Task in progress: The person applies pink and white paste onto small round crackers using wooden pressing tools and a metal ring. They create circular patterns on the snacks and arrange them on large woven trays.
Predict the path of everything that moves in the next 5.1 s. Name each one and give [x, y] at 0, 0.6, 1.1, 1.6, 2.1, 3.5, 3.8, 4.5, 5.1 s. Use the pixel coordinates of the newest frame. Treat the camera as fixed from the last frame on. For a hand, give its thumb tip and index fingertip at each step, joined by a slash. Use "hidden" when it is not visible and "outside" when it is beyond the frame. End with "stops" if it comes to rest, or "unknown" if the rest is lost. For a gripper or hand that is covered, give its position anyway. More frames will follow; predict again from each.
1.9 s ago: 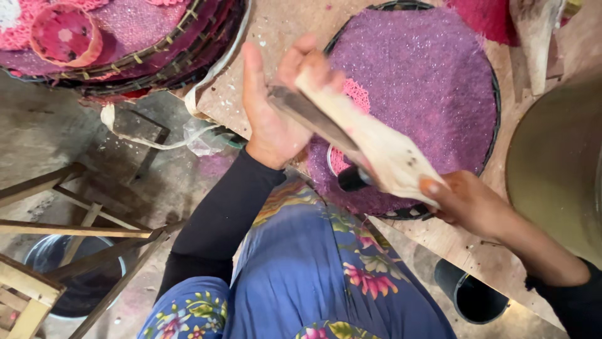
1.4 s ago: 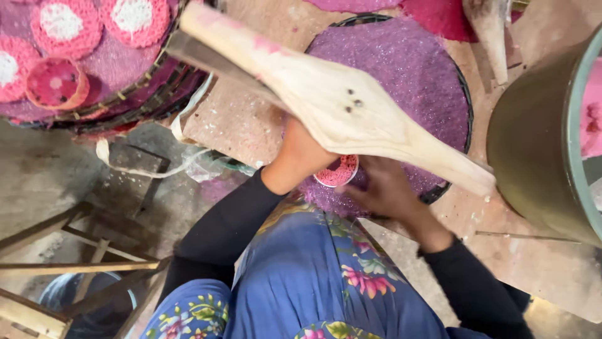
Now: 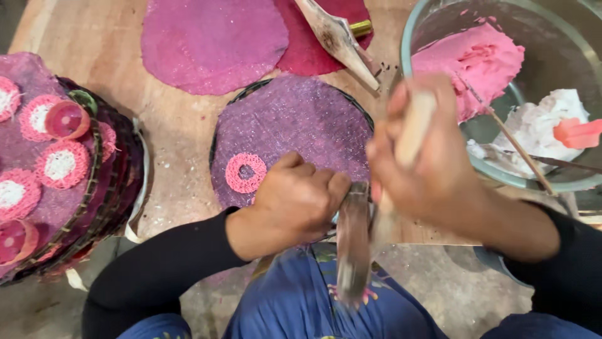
light wooden press plunger: [404, 160] [476, 125] [265, 116] [251, 120] [277, 86] [271, 80] [244, 51] [391, 176] [373, 173]
dough press barrel with dark wooden handle: [354, 235] [331, 247] [281, 235] [268, 229] [322, 160] [337, 116] [272, 95] [201, 114] [304, 203]
thin wooden paste stick: [508, 134] [508, 134] [523, 109] [554, 112] [514, 121] [382, 157] [441, 141] [475, 111] [475, 111]
left hand: [329, 205]/[332, 186] [371, 227]/[365, 203] [286, 188]/[268, 180] [269, 184]/[243, 165] [328, 126]/[314, 108] [313, 80]/[282, 85] [264, 65]/[238, 62] [254, 127]/[250, 99] [314, 226]/[308, 203]
right hand: [378, 144]/[398, 113] [386, 121]/[403, 76] [536, 117]/[534, 121] [506, 89]/[500, 83] [515, 136]/[509, 122] [399, 187]/[400, 170] [459, 177]/[456, 177] [418, 168]/[389, 149] [355, 230]/[378, 146]

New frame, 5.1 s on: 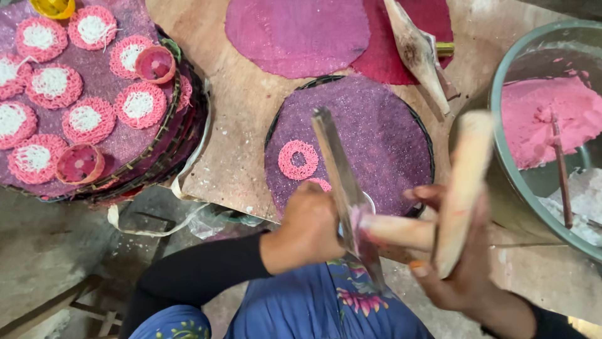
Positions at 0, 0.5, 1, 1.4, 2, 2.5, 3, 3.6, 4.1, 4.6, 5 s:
light wooden press plunger: [451, 212] [432, 185] [489, 124] [511, 222] [393, 166] [362, 171] [361, 179] [345, 173] [393, 167] [300, 143] [295, 146]
dough press barrel with dark wooden handle: [356, 215] [371, 190] [451, 113] [485, 178] [343, 180] [329, 181] [334, 189] [310, 176] [355, 174] [223, 140] [233, 145]
thin metal ring: [362, 207] [362, 207] [362, 207] [362, 207] [362, 207] [362, 207] [362, 207] [362, 207] [362, 207] [327, 190] [364, 194]
left hand: [359, 240]/[359, 216] [355, 202]/[352, 170] [287, 199]/[264, 180] [285, 120]/[279, 121] [237, 77]/[315, 51] [237, 100]/[272, 110] [250, 115]/[271, 117] [226, 106]/[249, 103] [286, 142]/[314, 114] [319, 170]/[304, 139] [316, 174]/[297, 141]
right hand: [412, 261]/[466, 186] [413, 251]/[371, 216] [452, 168]/[438, 148] [458, 225]/[452, 195] [435, 230]/[398, 209] [401, 197]/[392, 203] [399, 203]/[406, 219] [368, 203]/[382, 199] [407, 201]/[408, 206] [329, 209]/[333, 180] [361, 211]/[369, 168]

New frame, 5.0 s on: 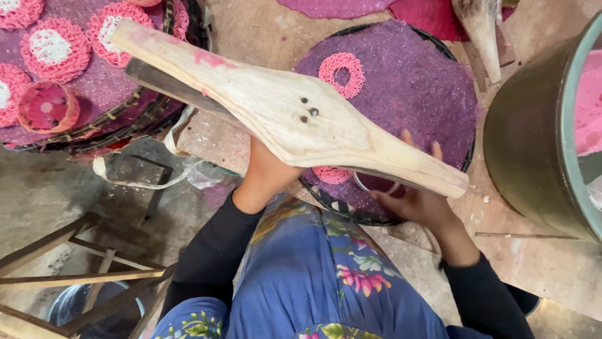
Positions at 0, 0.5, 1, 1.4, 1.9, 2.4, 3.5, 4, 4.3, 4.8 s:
light wooden press plunger: [301, 118] [397, 161] [526, 145] [473, 117] [365, 144] [338, 144] [328, 153] [327, 122] [284, 123] [263, 125]
dough press barrel with dark wooden handle: [226, 113] [354, 164] [462, 140] [419, 139] [325, 152] [302, 156] [285, 154] [272, 108] [223, 112] [193, 120]
thin metal ring: [376, 175] [318, 163] [318, 163] [318, 163] [318, 163] [318, 163] [318, 163] [318, 163] [318, 168] [360, 187]
round woven tray with purple cloth: [381, 121] [381, 121] [370, 118] [355, 115] stops
left hand: [324, 152]/[304, 111] [369, 184]/[367, 149] [338, 228]/[347, 214] [272, 198]/[286, 189] [169, 55]/[259, 21] [195, 76]/[224, 103] [197, 94]/[215, 113] [340, 147]/[332, 112] [311, 147]/[291, 112] [300, 146]/[274, 109]
right hand: [371, 194]/[386, 147] [434, 226]/[399, 188] [459, 199]/[442, 175] [429, 195]/[425, 182] [409, 185]/[399, 187] [372, 168]/[392, 186] [361, 173]/[390, 179] [391, 145]/[367, 158] [321, 187]/[312, 154] [349, 206]/[366, 154]

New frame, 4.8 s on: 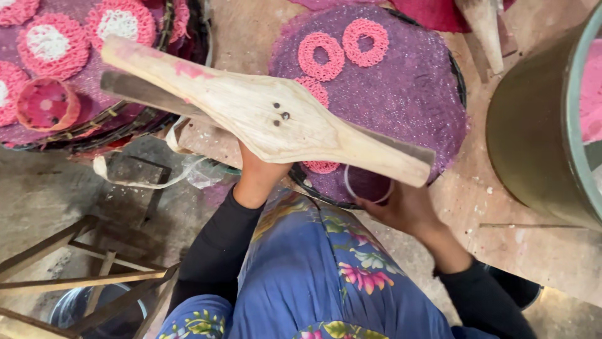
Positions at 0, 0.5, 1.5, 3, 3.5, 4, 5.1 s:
light wooden press plunger: [273, 118] [354, 185] [504, 253] [400, 93] [385, 99] [457, 99] outside
dough press barrel with dark wooden handle: [202, 113] [290, 159] [374, 183] [414, 205] [406, 211] [424, 220] [420, 96]
thin wooden paste stick: hidden outside outside outside outside outside [459, 173]
left hand: [310, 139]/[283, 102] [360, 160]/[358, 136] [359, 207]/[372, 180] [391, 179]/[394, 161] [378, 179]/[386, 171] [443, 171]/[427, 153] [453, 74]/[440, 63]
right hand: [358, 200]/[376, 147] [466, 172]/[470, 159] [519, 254]/[536, 244] outside outside outside/[601, 147] [528, 238]/[541, 209]

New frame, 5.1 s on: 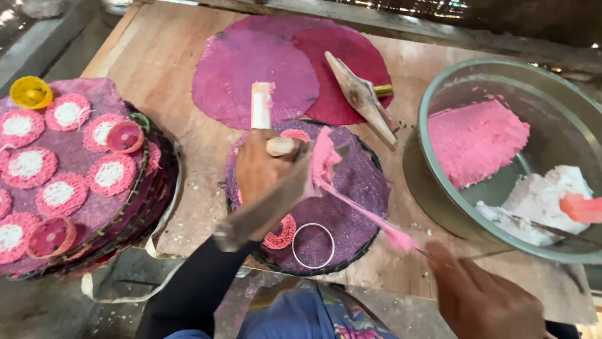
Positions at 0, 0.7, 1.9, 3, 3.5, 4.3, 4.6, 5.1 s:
light wooden press plunger: [265, 127] [246, 125] [407, 188] [421, 211] [391, 179] [315, 199] [311, 207] [325, 203]
dough press barrel with dark wooden handle: [310, 177] [279, 169] [293, 231] [368, 188] [346, 197] [291, 221] [286, 222] [300, 217]
round woven tray with purple cloth: [308, 196] [308, 196] [308, 196] [315, 182] [323, 179] [323, 171] stops
thin wooden paste stick: [376, 221] [443, 209] hidden hidden hidden hidden hidden hidden
left hand: [326, 159]/[315, 155] [303, 171]/[289, 159] [303, 238]/[295, 213] [244, 224]/[233, 233] [245, 164]/[228, 154] [183, 176]/[213, 167] [180, 174]/[204, 171] [209, 174]/[226, 169]
right hand: [435, 261]/[429, 236] [460, 248]/[462, 242] [379, 260]/[378, 197] [391, 259]/[362, 217] [387, 255]/[369, 234] [365, 207]/[363, 227] [356, 215]/[356, 219] [357, 213]/[382, 223]

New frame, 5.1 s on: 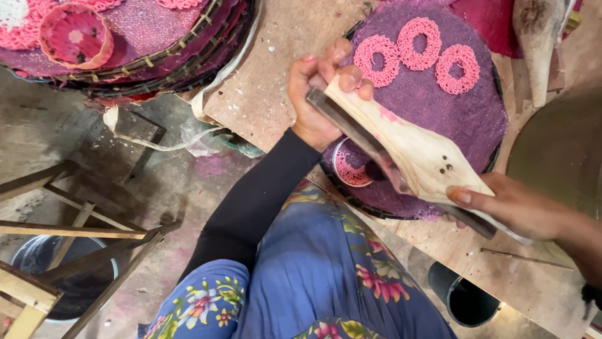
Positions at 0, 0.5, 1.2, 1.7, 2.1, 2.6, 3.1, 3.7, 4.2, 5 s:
light wooden press plunger: [428, 165] [389, 153] [449, 162] [417, 138] [390, 122] [444, 166] [584, 197] [470, 152] [437, 174] [427, 170]
dough press barrel with dark wooden handle: [386, 165] [345, 150] [398, 152] [347, 106] [324, 95] [403, 160] [508, 166] [423, 151] [396, 174] [383, 160]
thin metal ring: [357, 162] [357, 162] [360, 167] [362, 172] [402, 189] [371, 167] stops
round woven tray with purple cloth: [414, 111] [414, 111] [414, 111] [414, 111] [414, 111] [414, 111] [417, 122] [435, 130] stops
left hand: [310, 55]/[335, 60] [267, 38]/[293, 43] [418, 189]/[437, 153] [410, 167]/[420, 134] [399, 167]/[402, 122] [419, 187]/[431, 152] [332, 147]/[310, 150] [370, 39]/[365, 11] [343, 36]/[368, 86] [337, 64]/[345, 93]
right hand: [450, 192]/[458, 210] [407, 187]/[425, 204] [482, 209]/[461, 213] [353, 193]/[362, 161] [395, 214]/[394, 184] [456, 233]/[437, 192] [484, 236]/[470, 191] [446, 221]/[437, 204] [456, 207]/[432, 215] [443, 201]/[469, 226]

